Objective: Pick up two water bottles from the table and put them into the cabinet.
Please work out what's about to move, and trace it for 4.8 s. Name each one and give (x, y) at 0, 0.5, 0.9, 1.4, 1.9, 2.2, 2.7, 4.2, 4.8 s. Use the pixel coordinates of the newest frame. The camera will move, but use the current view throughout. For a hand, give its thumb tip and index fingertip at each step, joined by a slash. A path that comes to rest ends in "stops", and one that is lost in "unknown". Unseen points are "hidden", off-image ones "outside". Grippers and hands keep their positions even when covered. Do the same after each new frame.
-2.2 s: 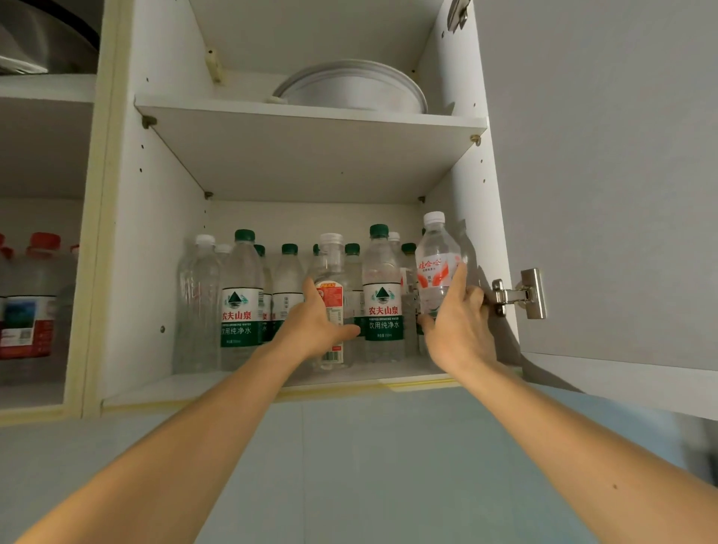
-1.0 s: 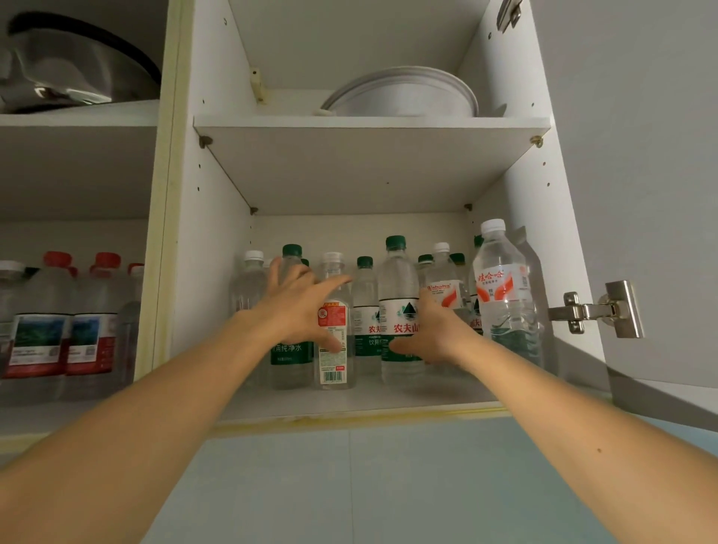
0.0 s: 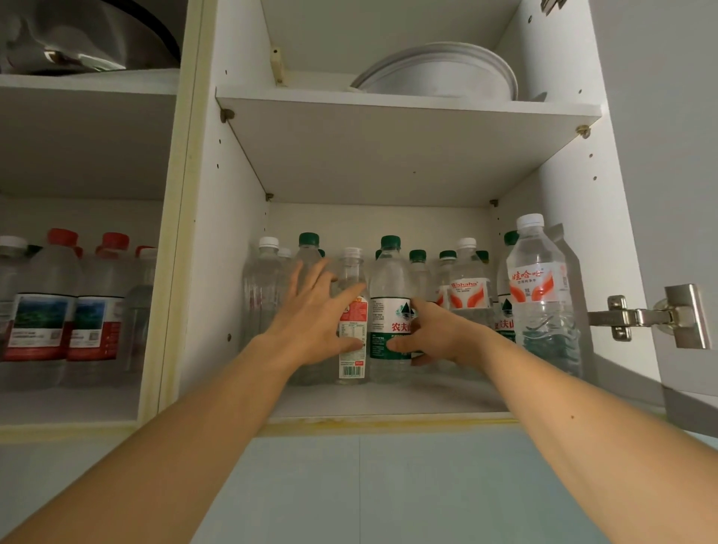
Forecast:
white-capped water bottle with red and white label: (543, 301) (543, 301) (540, 302) (507, 304) (453, 306) (443, 305) (441, 304) (440, 306) (435, 306)
green-capped water bottle with green and white label: (508, 303) (508, 303) (508, 303) (508, 303) (508, 303) (508, 303) (532, 306) (554, 306) (516, 312)
left hand: (364, 340)/(363, 273) (371, 333)/(362, 275) (427, 284)/(407, 260) (498, 283)/(465, 253) (471, 275)/(437, 240) (460, 278)/(425, 241) (459, 279)/(424, 244) (461, 286)/(423, 245) (453, 286)/(416, 244)
right hand: (388, 348)/(390, 320) (418, 309)/(423, 286) (508, 303)/(536, 247) (484, 302)/(516, 251) (446, 305)/(467, 251) (497, 265)/(525, 222) (499, 295)/(525, 250) (523, 308)/(561, 226) (484, 308)/(511, 265)

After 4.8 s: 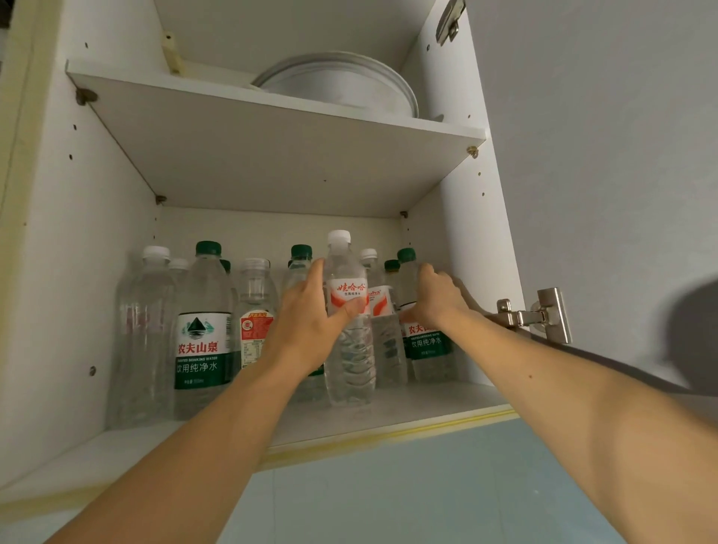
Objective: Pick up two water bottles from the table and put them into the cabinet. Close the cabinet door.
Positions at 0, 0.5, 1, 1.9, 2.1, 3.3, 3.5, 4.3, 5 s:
left hand: (362, 296)/(326, 254) (367, 297)/(329, 257) (377, 345)/(347, 248) (372, 342)/(345, 254) (369, 340)/(344, 257) (379, 352)/(389, 291) (383, 353)/(390, 291) (387, 353)/(394, 292) (497, 226)/(491, 207)
right hand: (396, 316)/(419, 273) (381, 268)/(397, 241) (373, 296)/(384, 270) (380, 310)/(376, 272) (377, 310)/(376, 270) (390, 293)/(410, 250) (395, 290)/(412, 248) (395, 291)/(412, 236) (586, 207)/(573, 190)

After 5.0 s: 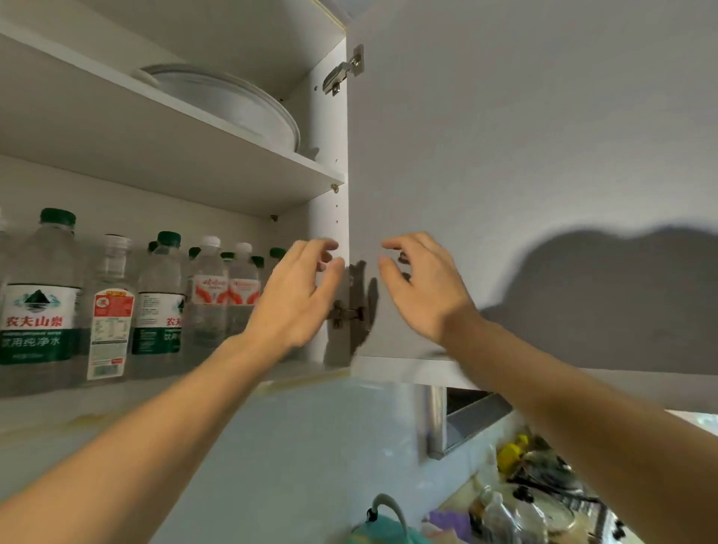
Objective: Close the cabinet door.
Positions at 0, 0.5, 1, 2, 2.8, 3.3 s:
gray cabinet door: (533, 185) (533, 185) (536, 158) (304, 110) (232, 176) (205, 196)
left hand: (338, 256)/(338, 241) (590, 255)/(534, 203) (615, 290)/(552, 237) unknown
right hand: (383, 255)/(382, 241) (703, 194)/outside outside (230, 287)/(253, 148) outside/(6, 274) outside/(12, 280)

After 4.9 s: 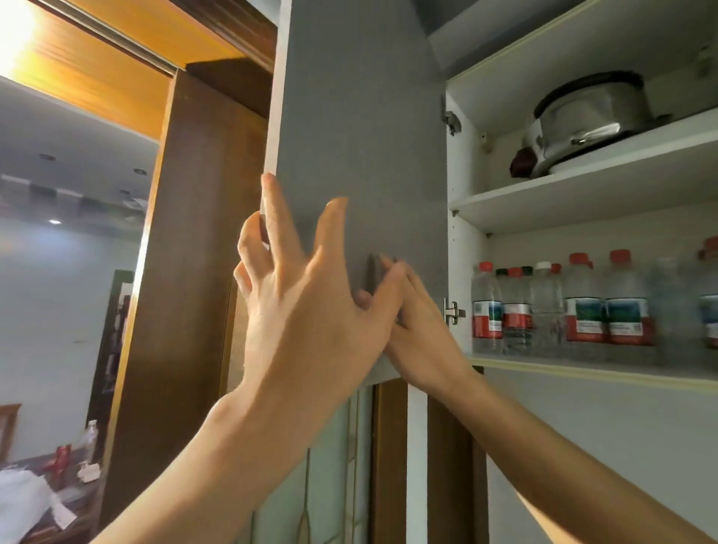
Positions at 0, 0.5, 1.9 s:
gray cabinet door: (359, 179) (530, 180) (587, 235)
left hand: (397, 265)/(348, 198) (536, 218)/(515, 161) outside/(697, 251)
right hand: (361, 291)/(372, 254) (590, 193)/(588, 139) outside

